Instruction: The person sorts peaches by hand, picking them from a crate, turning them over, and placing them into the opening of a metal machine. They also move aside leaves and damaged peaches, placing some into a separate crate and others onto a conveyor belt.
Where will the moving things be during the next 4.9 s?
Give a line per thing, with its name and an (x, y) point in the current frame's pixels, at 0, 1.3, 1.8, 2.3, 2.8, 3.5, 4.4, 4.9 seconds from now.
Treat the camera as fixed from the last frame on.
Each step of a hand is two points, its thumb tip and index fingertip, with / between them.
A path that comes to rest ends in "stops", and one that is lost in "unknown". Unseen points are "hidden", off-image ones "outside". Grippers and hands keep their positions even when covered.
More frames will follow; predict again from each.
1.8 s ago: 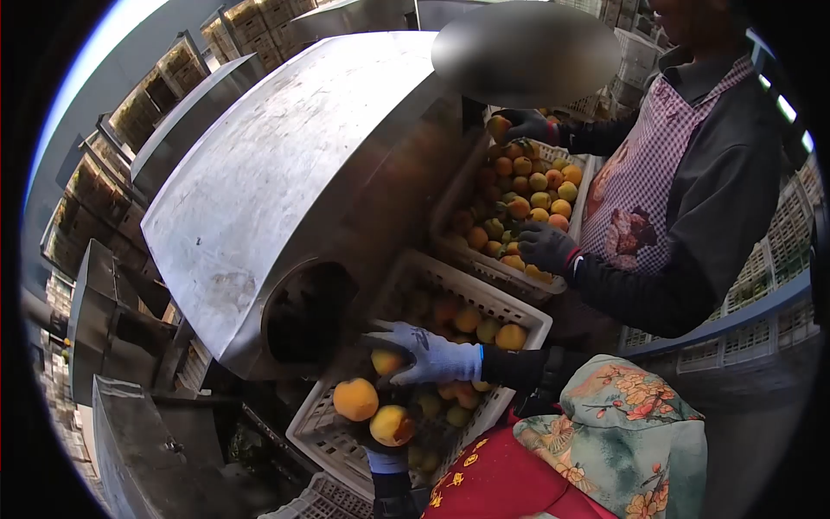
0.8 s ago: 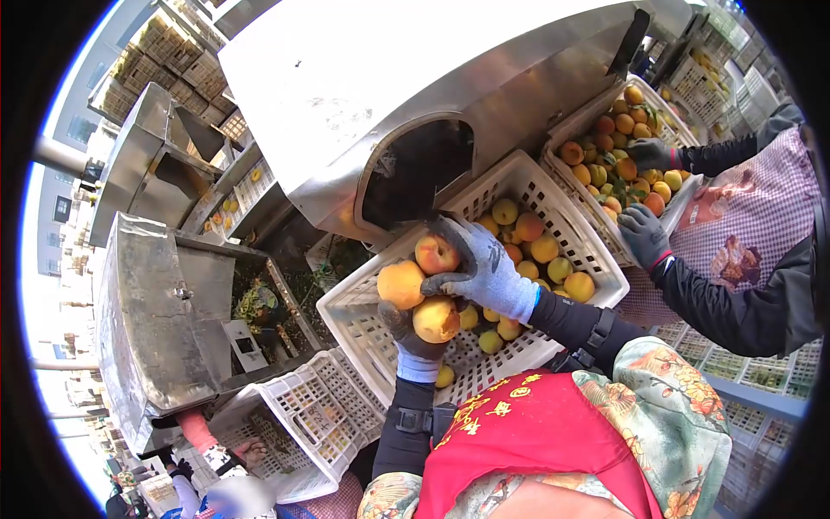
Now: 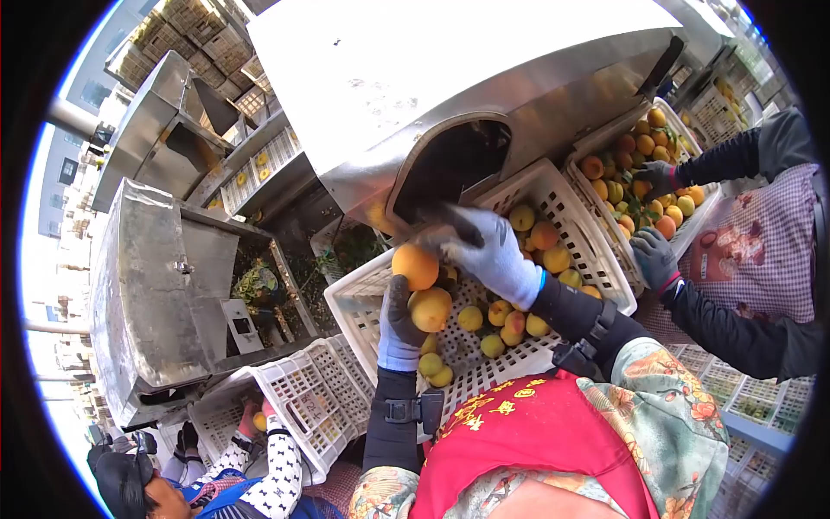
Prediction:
blemished yellow peach: (429, 309) (423, 283) (431, 286) (444, 264) (433, 198) hidden hidden hidden
left hand: (398, 279)/(422, 259) (398, 282)/(420, 261) (414, 309)/(418, 254) (452, 295)/(391, 230) (406, 282)/(397, 271) (442, 303)/(415, 286) (392, 298)/(406, 251) (412, 294)/(407, 247)
right hand: (434, 249)/(435, 196) (429, 310)/(425, 239) (444, 318)/(449, 241) (442, 296)/(455, 227) (425, 222)/(455, 168) (439, 289)/(445, 257) (443, 268)/(456, 204) (426, 249)/(428, 186)

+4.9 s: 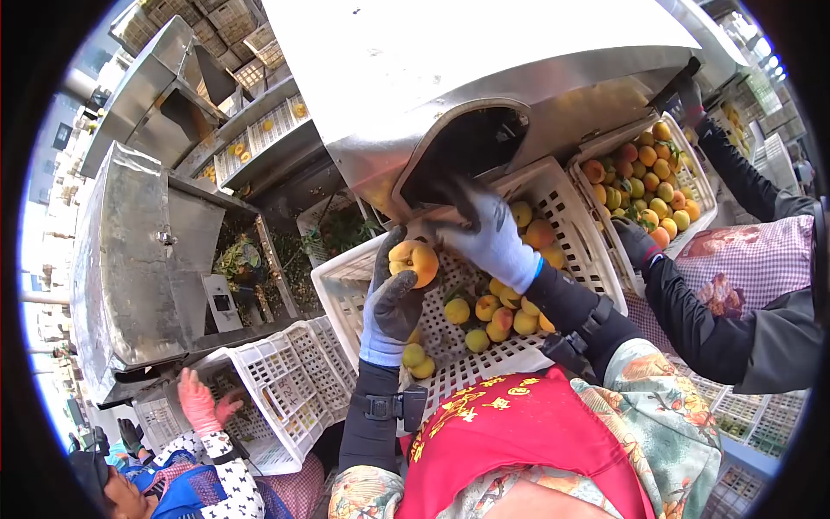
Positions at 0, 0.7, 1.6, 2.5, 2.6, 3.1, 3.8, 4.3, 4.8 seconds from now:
yellow-orange peach: (414, 263) (429, 161) hidden hidden hidden hidden hidden hidden hidden
blemished orange peach: hidden hidden (390, 274) (383, 268) (391, 273) (405, 260) (428, 161) hidden hidden
left hand: (410, 281)/(405, 232) (463, 309)/(453, 287) (377, 268)/(380, 263) (344, 260)/(389, 236) (348, 265)/(392, 245) (373, 259)/(399, 239) (425, 313)/(413, 309) (439, 331)/(431, 330) (430, 292)/(434, 287)
right hand: (429, 236)/(437, 170) (417, 187)/(436, 132) (403, 338)/(409, 328) (436, 237)/(468, 176) (434, 223)/(466, 167) (432, 246)/(436, 180) (422, 187)/(446, 138) (458, 271)/(464, 243) (440, 273)/(450, 233)

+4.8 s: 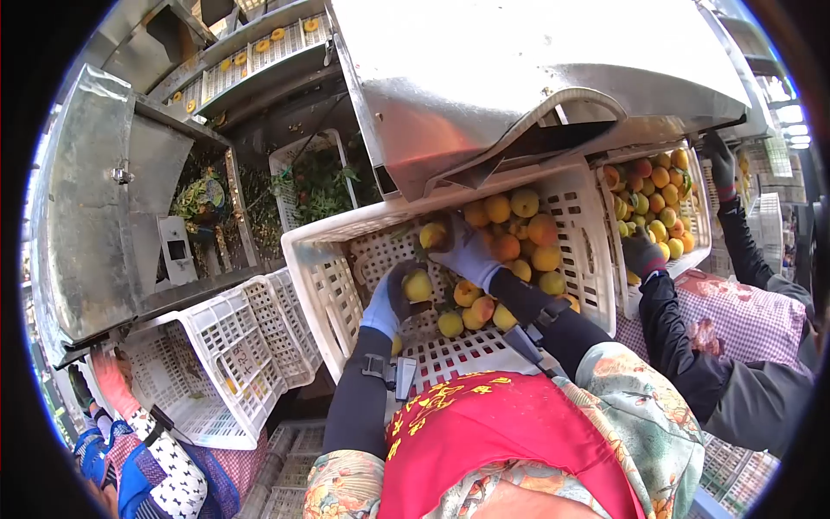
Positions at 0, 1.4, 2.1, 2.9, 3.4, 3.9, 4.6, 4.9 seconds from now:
yellow-orange peach: (433, 236) (469, 162) hidden hidden hidden hidden hidden hidden
yellow-green peach: (416, 285) (424, 295) (418, 254) (471, 175) hidden hidden hidden hidden
left hand: (416, 272)/(419, 265) (420, 264)/(427, 249) (386, 244)/(429, 230) (434, 270)/(427, 262) (462, 336)/(459, 310) (418, 336)/(410, 323) (426, 305)/(436, 290) (430, 299)/(423, 274)
right hand: (429, 251)/(446, 208) (461, 190)/(510, 136) (458, 298)/(481, 234) (459, 199)/(512, 146) (519, 227)/(542, 191) (447, 253)/(460, 227) (449, 258)/(453, 245) (458, 262)/(450, 234)

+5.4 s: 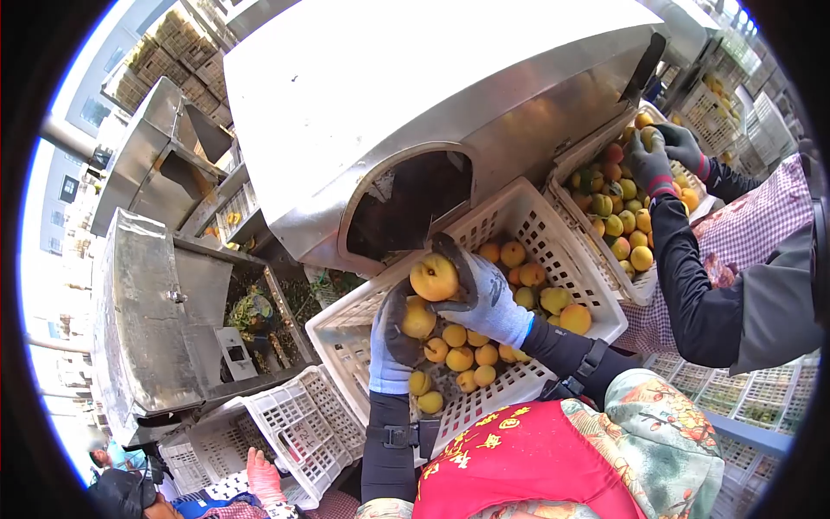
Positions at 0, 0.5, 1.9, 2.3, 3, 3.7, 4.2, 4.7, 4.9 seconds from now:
yellow peach: (416, 318) (400, 298) hidden hidden hidden hidden hidden hidden hidden
yellow-orange peach: (434, 276) (384, 201) hidden hidden hidden hidden hidden hidden hidden
red-blushed peach: hidden hidden hidden hidden (429, 301) (402, 243) hidden hidden hidden
orange peach: hidden hidden hidden hidden (434, 346) (401, 317) (393, 305) (398, 249) (397, 220)
left hand: (401, 299)/(413, 280) (385, 306)/(396, 286) (474, 357)/(468, 326) (459, 344)/(448, 323) (432, 342)/(419, 310) (402, 303)/(388, 281) (386, 307)/(371, 279) (380, 311)/(389, 290) (389, 317)/(393, 304)
right hand: (435, 311)/(441, 241) (391, 232)/(406, 173) (426, 250)/(427, 211) (480, 338)/(471, 311) (437, 326)/(428, 280) (399, 272)/(419, 209) (401, 330)/(388, 262) (395, 276)/(409, 210) (390, 244)/(406, 186)

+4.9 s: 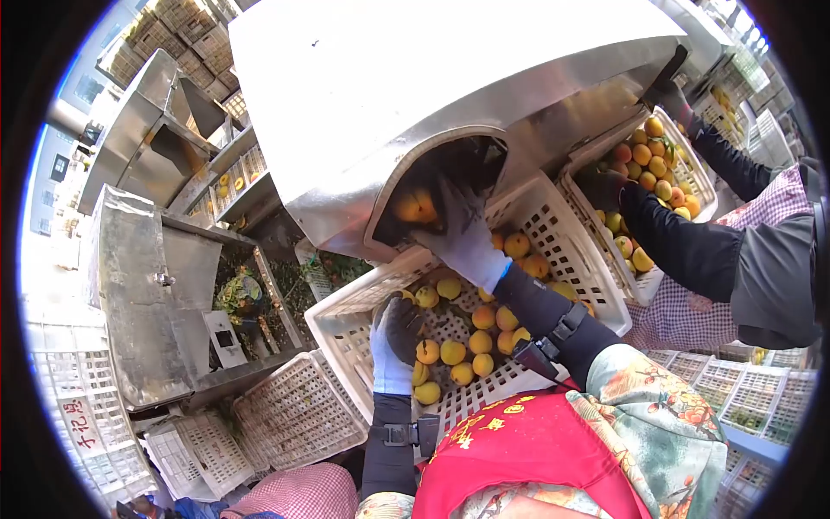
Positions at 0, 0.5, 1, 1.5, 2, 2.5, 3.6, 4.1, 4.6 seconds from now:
yellow-green peach: (449, 287) (446, 284) (454, 277) (440, 275) (403, 192) hidden hidden hidden hidden
yellow peach: hidden (402, 298) (427, 282) (403, 296) (403, 284) (420, 281) hidden hidden hidden
yellow peach with red blush: hidden hidden hidden hidden hidden hidden (475, 284) (478, 271) (445, 267)
left hand: (396, 307)/(399, 293) (426, 314)/(414, 295) (435, 296)/(424, 283) (375, 306)/(405, 274) (383, 294)/(396, 268) (381, 287)/(423, 265) (408, 306)/(386, 313) (450, 314)/(442, 294) (446, 306)/(431, 273)
right hand: (406, 230)/(427, 169) (446, 302)/(437, 278) (458, 295)/(446, 255) (436, 311)/(448, 241) (409, 216)/(418, 164) (425, 309)/(425, 247) (456, 268)/(453, 231) (473, 284)/(487, 258) (452, 298)/(448, 223)

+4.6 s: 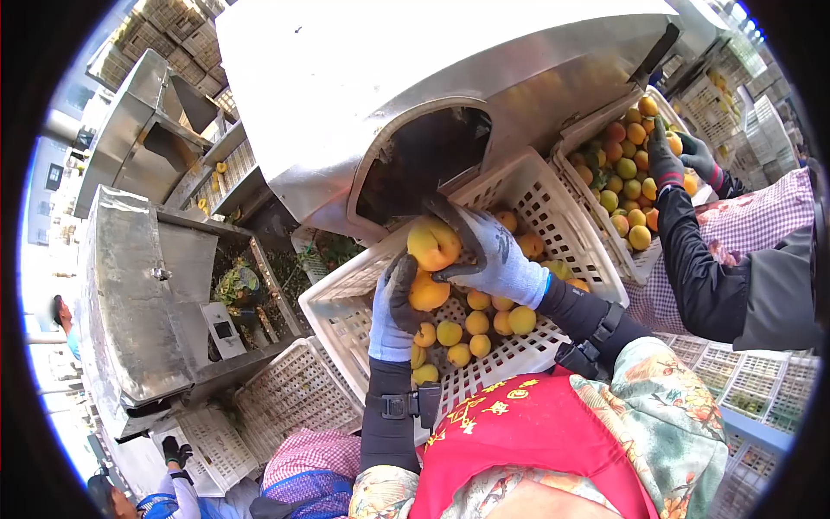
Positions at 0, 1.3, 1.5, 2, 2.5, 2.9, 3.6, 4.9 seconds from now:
orange peach with red blush: (428, 288) (409, 251) (414, 229) hidden hidden hidden hidden hidden
yellow-orange peach: hidden hidden hidden hidden (459, 272) (433, 261) hidden hidden
yellow-green peach: hidden hidden hidden (422, 292) (425, 270) (391, 275) (387, 263) hidden
left hand: (437, 284)/(421, 252) (394, 270)/(392, 240) (366, 257)/(393, 235) (434, 304)/(409, 283) (407, 268)/(425, 259) (360, 283)/(398, 251) (364, 274)/(389, 249) (450, 304)/(424, 291)
right hand: (441, 275)/(434, 199) (421, 293)/(421, 215) (418, 263)/(432, 187) (444, 255)/(431, 221) (464, 288)/(451, 252) (436, 294)/(434, 226) (395, 218)/(402, 156) (477, 308)/(474, 277)

